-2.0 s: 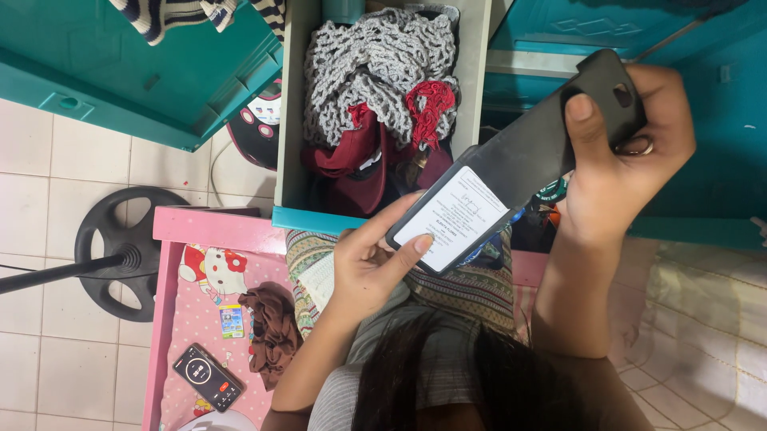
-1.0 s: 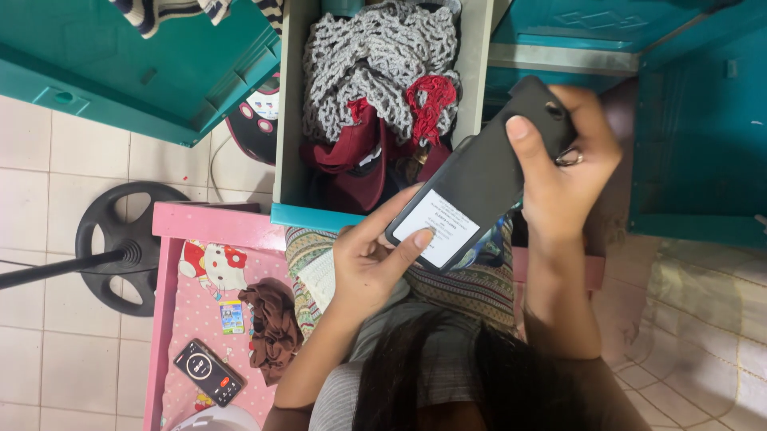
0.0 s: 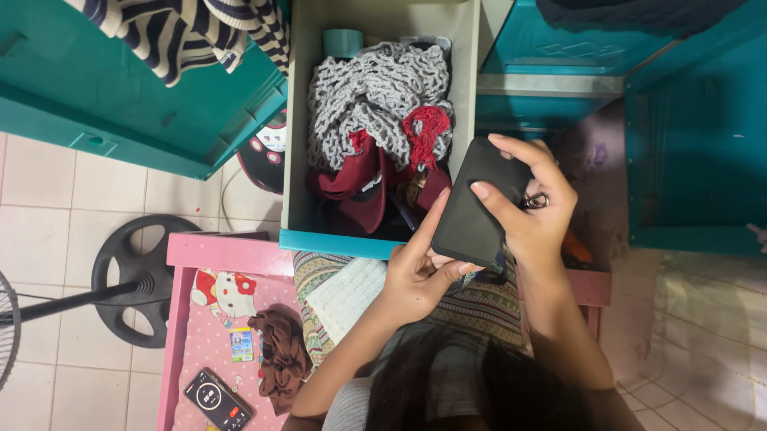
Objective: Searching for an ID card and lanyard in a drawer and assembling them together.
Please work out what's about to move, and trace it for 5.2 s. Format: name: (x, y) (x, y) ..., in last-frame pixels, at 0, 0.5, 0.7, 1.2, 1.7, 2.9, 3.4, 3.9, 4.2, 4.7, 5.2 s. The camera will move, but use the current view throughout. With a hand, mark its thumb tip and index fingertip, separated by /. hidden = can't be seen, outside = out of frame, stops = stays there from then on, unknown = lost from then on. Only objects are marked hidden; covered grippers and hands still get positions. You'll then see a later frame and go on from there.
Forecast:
black ID card holder: (479, 201) (462, 201) (474, 219) (469, 221) (444, 232) (462, 260) (458, 244) (462, 253) (450, 263) (438, 272) (438, 262)
blue-green printed lanyard: (494, 268) (493, 255) (478, 268) (477, 269) (487, 265) (493, 226) (471, 206) (483, 218) (482, 227) (510, 207) (505, 232)
left hand: (467, 264)/(445, 195) (455, 209)/(452, 193) (464, 218)/(458, 207) (458, 224)/(454, 213) (436, 236)/(429, 223) (446, 250)/(453, 232) (443, 235)/(446, 210) (449, 243)/(457, 217) (441, 250)/(454, 227) (438, 264)/(459, 240) (453, 244)/(436, 239)
right hand: (473, 186)/(495, 147) (606, 155)/(542, 112) (540, 137)/(518, 117) (485, 179)/(473, 162) (482, 218)/(474, 195) (476, 214)/(490, 204) (460, 207)/(466, 188) (472, 207)/(484, 200) (478, 218)/(490, 209) (489, 246)/(504, 230) (497, 234)/(488, 216)

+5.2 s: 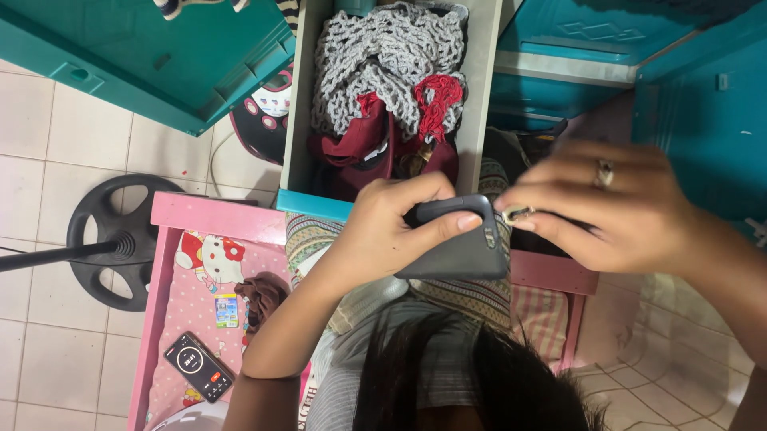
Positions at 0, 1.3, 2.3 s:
black ID card holder: (453, 241) (471, 246) (477, 256)
blue-green printed lanyard: (527, 214) (522, 237) (524, 256)
left hand: (471, 223)/(452, 218) (480, 224)/(462, 221) (476, 224)/(466, 225)
right hand: (518, 217)/(511, 197) (530, 251)/(526, 219) (507, 251)/(518, 228)

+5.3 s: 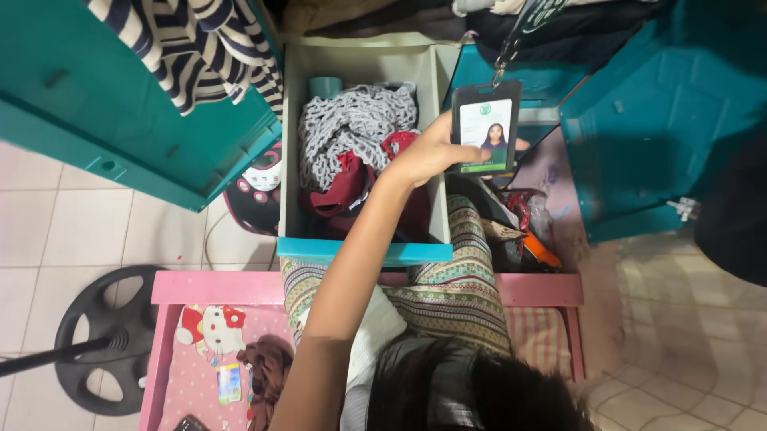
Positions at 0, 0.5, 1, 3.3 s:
black ID card holder: (485, 129) (539, 166) (610, 213) hidden
blue-green printed lanyard: (535, 17) (621, 6) outside outside
left hand: (487, 152)/(503, 121) (495, 141)/(531, 101) outside outside

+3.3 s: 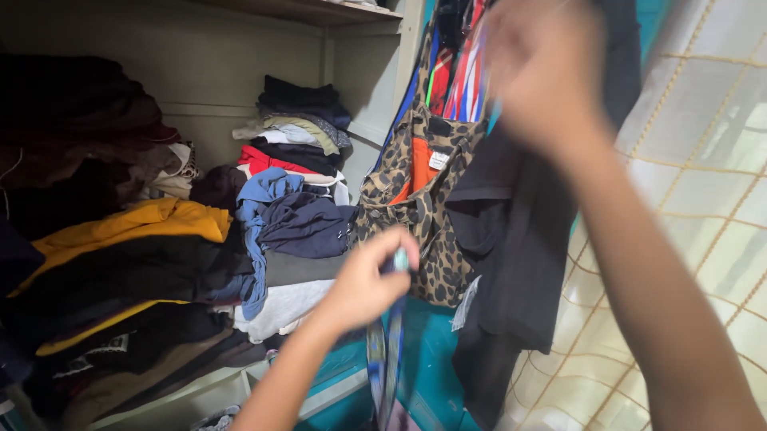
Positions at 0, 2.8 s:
blue-green printed lanyard: (391, 305) (384, 245)
left hand: (400, 279)/(407, 263) (389, 265)/(377, 241)

